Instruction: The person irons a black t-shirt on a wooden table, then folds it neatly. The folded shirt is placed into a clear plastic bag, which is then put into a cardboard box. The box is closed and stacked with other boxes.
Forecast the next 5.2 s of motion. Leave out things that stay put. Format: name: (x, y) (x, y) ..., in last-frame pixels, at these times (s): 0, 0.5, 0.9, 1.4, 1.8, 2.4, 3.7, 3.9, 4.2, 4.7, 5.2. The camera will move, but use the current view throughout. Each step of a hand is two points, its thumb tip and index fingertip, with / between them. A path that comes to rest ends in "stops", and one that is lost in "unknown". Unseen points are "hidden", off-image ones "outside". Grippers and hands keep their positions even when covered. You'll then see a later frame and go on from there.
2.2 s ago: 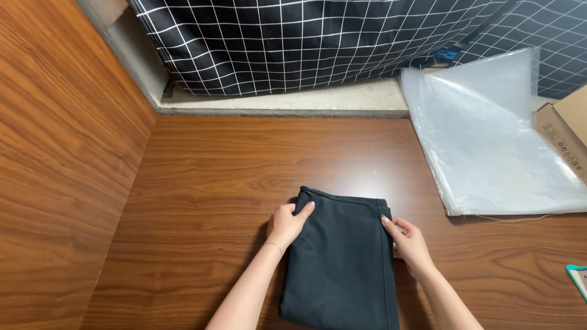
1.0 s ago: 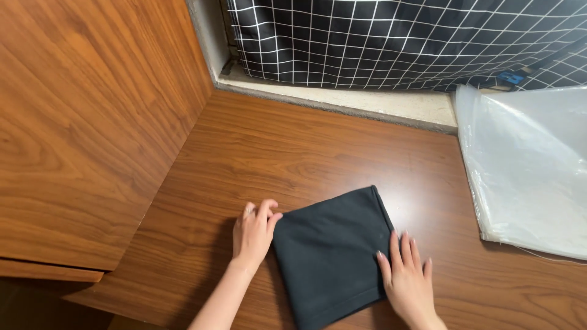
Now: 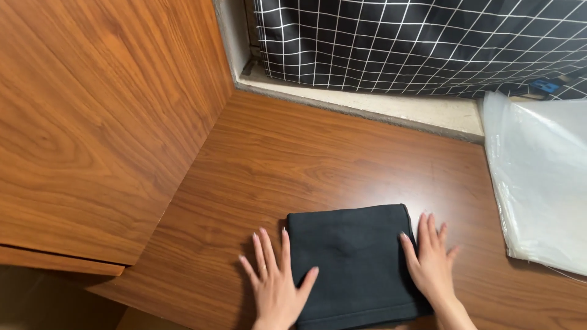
folded black t-shirt: (353, 264) (353, 264) (351, 266) (272, 218) (248, 213) stops
clear plastic bag: hidden hidden hidden hidden hidden outside (404, 223) (405, 222) (397, 223) (394, 220) (395, 216)
left hand: (320, 270)/(287, 232) (347, 313)/(323, 262) (402, 328)/(398, 272) (271, 270)/(284, 234) (269, 252)/(255, 217) (378, 263)/(382, 237) (322, 261)/(325, 252) (342, 275)/(339, 246) outside/(410, 294) (389, 300)/(418, 287) (340, 311)/(337, 275)
right hand: (401, 240)/(421, 217) (416, 290)/(423, 261) (412, 280)/(410, 256) (299, 261)/(308, 231) (341, 251)/(337, 233) (524, 256)/(525, 255) (378, 315)/(384, 291) outside/(438, 302) outside/(469, 311) (462, 325)/(459, 318) outside/(452, 301)

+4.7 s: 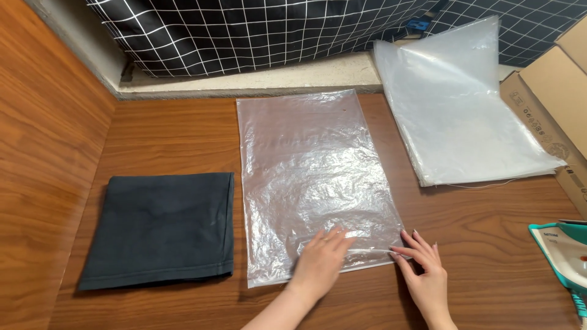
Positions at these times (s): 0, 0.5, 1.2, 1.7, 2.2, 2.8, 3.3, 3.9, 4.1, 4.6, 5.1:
folded black t-shirt: (161, 229) (161, 229) (169, 240) (163, 272) (258, 250) (370, 252) (409, 258) (393, 255) (384, 254) (369, 258) (314, 237)
clear plastic bag: (314, 185) (311, 182) (311, 182) (311, 182) (311, 182) (300, 172) (248, 192) (231, 190) (228, 190) (229, 183) (231, 175)
left hand: (332, 259)/(353, 238) (286, 290)/(275, 257) outside/(142, 323) (137, 315)/(126, 317) (225, 279)/(221, 271) (290, 207)/(274, 180) (236, 216)/(198, 199) (280, 270)/(280, 257) (284, 258)/(282, 259) (298, 211)/(297, 212) (303, 226)/(300, 227)
right hand: (395, 256)/(391, 251) (386, 264)/(383, 239) (204, 199)/(210, 181) (172, 232)/(172, 247) (291, 249)/(283, 229) (401, 264)/(391, 253) (446, 270)/(434, 262) (422, 239)/(416, 238) (415, 247)/(410, 239) (401, 253)/(394, 241) (333, 207)/(325, 213)

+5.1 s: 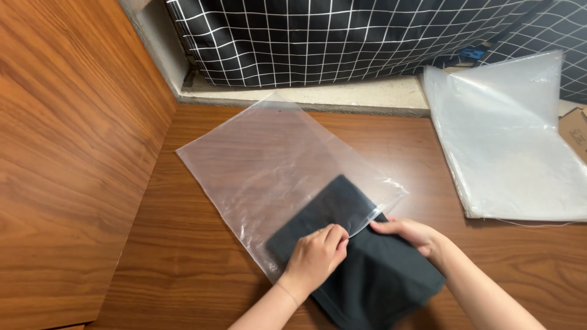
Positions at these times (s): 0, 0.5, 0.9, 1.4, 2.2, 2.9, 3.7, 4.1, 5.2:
folded black t-shirt: (356, 254) (329, 233) (299, 200) (304, 194) (279, 146) (279, 146) (279, 159) (281, 234) (294, 271)
clear plastic bag: (284, 183) (293, 185) (293, 192) (304, 206) (303, 199) (292, 206) (278, 213) (272, 252) (288, 265)
left hand: (343, 241)/(341, 242) (281, 288)/(280, 269) (307, 298)/(310, 280) (287, 317)/(292, 299) (255, 273)/(254, 245) (243, 242)/(263, 225) (218, 247)/(233, 228) (189, 280)/(195, 283) (281, 259)/(276, 224)
right hand: (372, 226)/(362, 231) (357, 209)/(350, 216) (336, 183)/(320, 197) (324, 218)/(338, 217) (367, 283)/(363, 274) (428, 273)/(436, 268) (350, 230)/(334, 214) (380, 305)/(383, 306) (295, 258)/(308, 226)

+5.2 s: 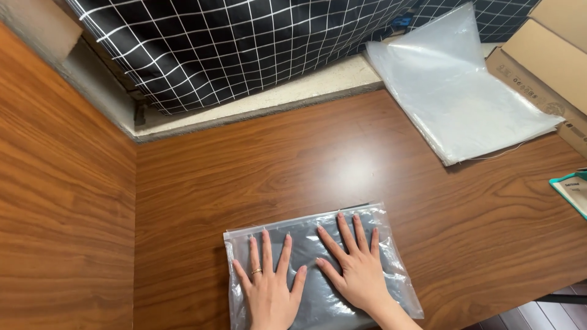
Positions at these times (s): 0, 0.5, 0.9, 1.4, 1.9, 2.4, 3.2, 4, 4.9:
folded black t-shirt: (321, 275) (321, 275) (325, 274) (318, 213) (327, 250) (319, 253) (246, 267) (227, 258) (227, 258)
clear plastic bag: (319, 273) (319, 272) (320, 272) (308, 212) (320, 253) (312, 255) (240, 269) (217, 259) (217, 259)
left hand: (305, 269)/(288, 237) (303, 267)/(285, 238) (225, 263)/(218, 257) (216, 228)/(211, 223) (240, 325)/(239, 314) (239, 310)/(239, 319) outside outside unknown
right hand: (317, 263)/(319, 227) (321, 262)/(321, 228) (382, 225)/(390, 213) (402, 181)/(404, 158) (427, 282)/(419, 273) (391, 258)/(392, 260) (317, 275)/(320, 277) (293, 307)/(299, 309) unknown

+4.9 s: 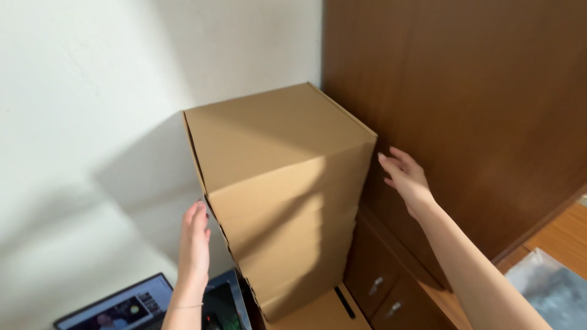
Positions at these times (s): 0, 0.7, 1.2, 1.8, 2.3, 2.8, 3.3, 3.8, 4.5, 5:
brown cardboard box with hinged lid: (280, 147) (279, 154) (272, 113) outside outside outside outside outside outside outside
left hand: (202, 208)/(200, 203) (191, 194)/(189, 178) (171, 250)/(163, 211) (474, 274)/(473, 230) outside outside outside unknown
right hand: (383, 159)/(391, 151) (371, 131)/(370, 145) (475, 166)/(454, 147) unknown

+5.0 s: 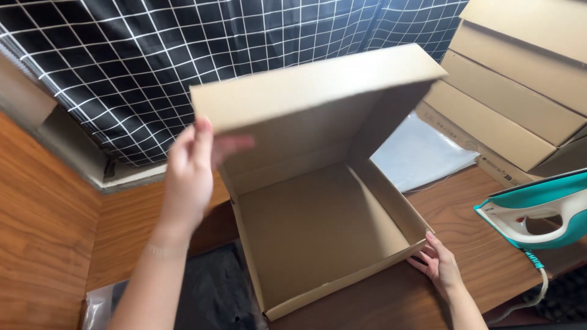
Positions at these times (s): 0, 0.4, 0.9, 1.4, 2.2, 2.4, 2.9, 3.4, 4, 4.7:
folded black t-shirt: (209, 293) (209, 293) (209, 293) (164, 326) outside outside (257, 222) (318, 207) (282, 213) (282, 213)
clear plastic bag: (202, 293) (202, 293) (176, 318) (183, 321) (43, 316) (24, 286) (212, 222) (301, 210) (262, 213) (262, 213)
brown cardboard box with hinged lid: (321, 206) (311, 195) (316, 193) (309, 188) (309, 188) (309, 188) (309, 188) (309, 188) (309, 188) (282, 183)
left hand: (203, 122)/(232, 140) (211, 137)/(227, 141) outside outside (42, 255)/(73, 254) (72, 192)/(56, 226) (196, 171)/(205, 170) (273, 230)/(260, 241) (244, 181)/(229, 171) (188, 157)/(189, 153)
right hand: (428, 236)/(420, 232) (430, 236)/(419, 231) (392, 234)/(413, 218) (264, 288)/(252, 277) (229, 273)/(222, 264) (210, 250)/(210, 248) (337, 207)/(331, 206) (364, 194)/(360, 182) (407, 209)/(410, 193) (381, 230)/(378, 219)

